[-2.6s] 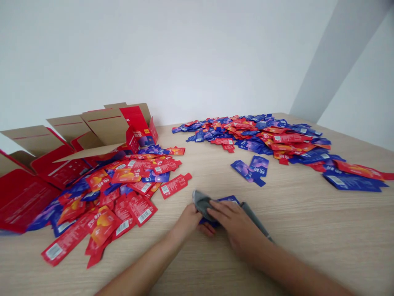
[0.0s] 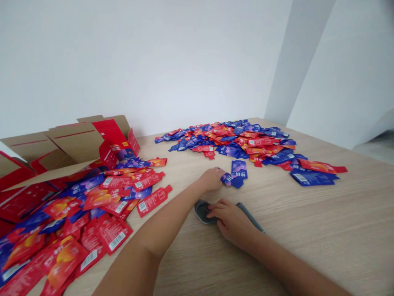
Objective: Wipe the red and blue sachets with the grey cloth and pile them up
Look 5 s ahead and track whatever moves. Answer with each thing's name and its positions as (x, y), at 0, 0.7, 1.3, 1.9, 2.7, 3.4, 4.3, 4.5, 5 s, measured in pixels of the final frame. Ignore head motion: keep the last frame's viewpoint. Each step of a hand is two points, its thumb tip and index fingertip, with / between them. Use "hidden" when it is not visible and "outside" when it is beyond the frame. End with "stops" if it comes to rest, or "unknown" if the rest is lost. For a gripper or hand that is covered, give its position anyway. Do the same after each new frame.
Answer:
grey cloth: (206, 212) (193, 208) (196, 205) (201, 194) (204, 198) (239, 179) (192, 210) (193, 205) (210, 191)
blue sachet: (231, 179) (192, 233) (202, 233) (196, 219) (174, 212) (114, 194) stops
blue sachet: (239, 169) (239, 169) (239, 169) (239, 169) (239, 169) (242, 165) (194, 229) (195, 228) (201, 211)
left hand: (218, 181)/(227, 175) (195, 229)/(196, 213) (209, 243)/(204, 218) (191, 220)/(196, 216) (170, 211)/(169, 212) (244, 184)/(247, 174) (196, 244)/(200, 224) (201, 250)/(200, 223) (196, 220)/(201, 210)
right hand: (221, 220)/(206, 219) (214, 220)/(197, 213) (214, 220)/(197, 211) (216, 215)/(202, 203) (221, 214)/(205, 203) (245, 184)/(236, 172) (213, 227)/(194, 215) (216, 221)/(197, 210) (222, 201)/(209, 191)

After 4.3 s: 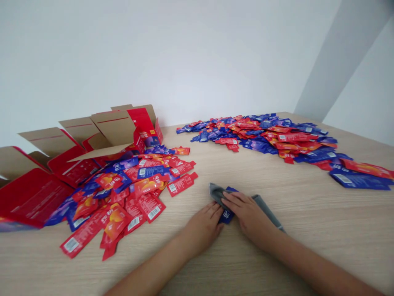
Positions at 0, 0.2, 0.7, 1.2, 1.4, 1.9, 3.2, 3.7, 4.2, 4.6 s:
grey cloth: (219, 195) (220, 191) (239, 180) (221, 192) (225, 186) (228, 187) (230, 181) (221, 195) (230, 182) (246, 177)
blue sachet: (227, 210) (229, 209) (233, 193) (228, 207) (229, 206) (128, 171) stops
red sachet: hidden hidden hidden hidden hidden hidden (236, 176) (239, 194) (234, 203) (234, 187)
left hand: (224, 225)/(227, 209) (229, 231)/(227, 208) (224, 204)/(227, 196) (227, 198)/(227, 204) (228, 199)/(226, 205) (159, 176)/(165, 177) (226, 207)/(238, 200) (223, 227)/(238, 220) (229, 231)/(235, 213) (228, 197)/(231, 190)
right hand: (240, 213)/(221, 200) (243, 208)/(224, 196) (251, 191)/(237, 180) (243, 211)/(223, 196) (245, 206)/(226, 192) (245, 203)/(229, 192) (249, 199)/(232, 189) (245, 209)/(226, 198) (247, 197)/(232, 186) (257, 187)/(244, 175)

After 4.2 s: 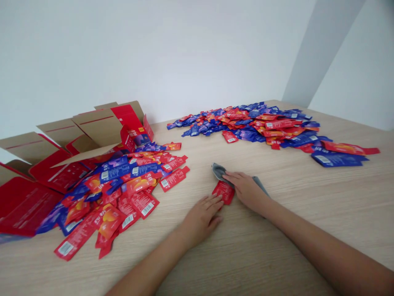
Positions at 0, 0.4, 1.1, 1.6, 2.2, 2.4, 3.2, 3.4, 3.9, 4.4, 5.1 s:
grey cloth: (220, 173) (234, 166) (216, 176) (222, 175) (225, 171) (227, 174) (224, 172) (223, 172) (224, 171) (206, 183) (241, 177)
red sachet: (224, 192) (224, 177) (216, 192) (177, 177) (134, 161) stops
red sachet: (230, 136) (230, 136) (230, 136) (230, 136) (230, 136) (230, 134) (225, 137) (227, 137) (213, 156) (218, 182) (219, 185)
left hand: (220, 218)/(226, 201) (218, 186)/(221, 180) (213, 184)/(216, 188) unknown
right hand: (236, 184)/(222, 176) (244, 174)/(232, 164) (234, 192)/(218, 181) (238, 189)/(223, 179) (234, 186)/(225, 176) (235, 185)/(225, 176) (232, 188)/(223, 177) (231, 189)/(222, 177) (238, 184)/(224, 175) (225, 202)/(206, 190) (245, 173)/(235, 165)

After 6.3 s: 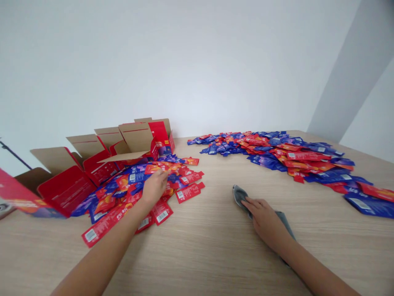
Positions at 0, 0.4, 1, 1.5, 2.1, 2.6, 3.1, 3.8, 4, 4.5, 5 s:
grey cloth: (241, 198) (241, 198) (238, 200) (238, 200) (230, 204) (234, 199) (244, 192) (234, 198) (242, 199) (248, 194) (230, 204)
blue sachet: hidden hidden hidden hidden (240, 218) (234, 215) (230, 210) (227, 213) (202, 192) (169, 170) (169, 170)
blue sachet: hidden hidden hidden (218, 153) (227, 186) (227, 186) (227, 186) (227, 186) (227, 186) (226, 185) (245, 200)
left hand: (169, 179)/(173, 174) (203, 177)/(201, 168) (213, 150)/(207, 148) (222, 156)/(215, 152) (243, 224)/(239, 203) (244, 236)/(235, 202) (226, 212)/(229, 211) (230, 211)/(228, 213) (201, 191)/(199, 194) (238, 194)/(229, 184) (229, 233)/(247, 233)
right hand: (256, 215)/(241, 203) (256, 218)/(240, 203) (249, 217)/(238, 207) (249, 217)/(237, 206) (250, 218)/(233, 206) (247, 221)/(234, 207) (256, 210)/(242, 196) (250, 217)/(235, 205) (257, 214)/(239, 202) (260, 206)/(246, 194) (253, 223)/(233, 209)

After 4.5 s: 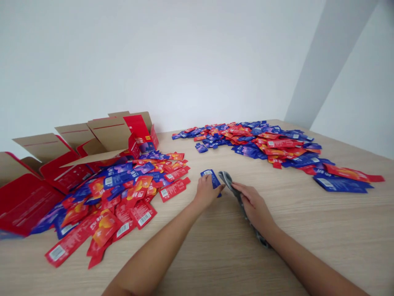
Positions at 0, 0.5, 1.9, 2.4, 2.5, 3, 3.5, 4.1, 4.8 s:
grey cloth: (231, 185) (215, 197) (210, 196) (224, 190) (223, 189) (222, 190) (222, 188) (229, 184) (217, 192)
blue sachet: (211, 178) (228, 192) (217, 206) (148, 176) (129, 173) hidden hidden hidden hidden
blue sachet: (201, 148) (201, 148) (201, 148) (201, 148) (201, 148) (202, 146) (207, 156) (215, 210) (224, 200)
left hand: (222, 186)/(214, 176) (214, 226)/(231, 223) (216, 200)/(215, 206) (153, 182)/(153, 187) (155, 176)/(159, 180) (202, 155)/(202, 148) (210, 167)/(211, 162) (202, 211)/(217, 193) (219, 207)/(217, 196)
right hand: (243, 195)/(230, 186) (236, 213)/(218, 201) (228, 212)/(212, 200) (239, 208)/(224, 196) (238, 209)/(224, 196) (231, 207)/(220, 194) (238, 205)/(222, 193) (241, 195)/(228, 186) (233, 210)/(219, 197)

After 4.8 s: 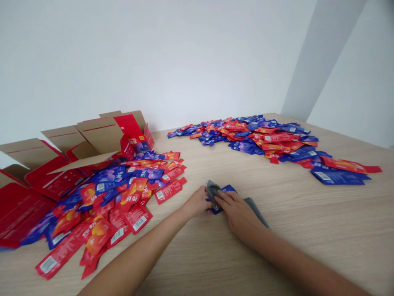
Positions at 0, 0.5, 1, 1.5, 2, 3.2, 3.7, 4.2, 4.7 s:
grey cloth: (213, 192) (217, 186) (202, 206) (213, 193) (221, 191) (222, 187) (203, 201) (207, 206) (206, 200)
blue sachet: (220, 200) (216, 203) (216, 207) (211, 213) (133, 181) hidden hidden hidden hidden
blue sachet: hidden hidden hidden hidden hidden (213, 148) (209, 238) (226, 205) (220, 207)
left hand: (215, 207)/(214, 195) (214, 205)/(214, 200) (205, 224)/(209, 224) (201, 222)/(207, 217) (146, 184)/(144, 197) (208, 157)/(211, 152) (203, 203)/(199, 195) (212, 213)/(208, 210) (213, 214)/(207, 211)
right hand: (230, 210)/(215, 197) (234, 204)/(219, 192) (225, 220)/(206, 208) (233, 211)/(215, 199) (237, 206)/(222, 197) (237, 201)/(221, 189) (224, 220)/(203, 206) (227, 222)/(206, 208) (227, 219)/(208, 204)

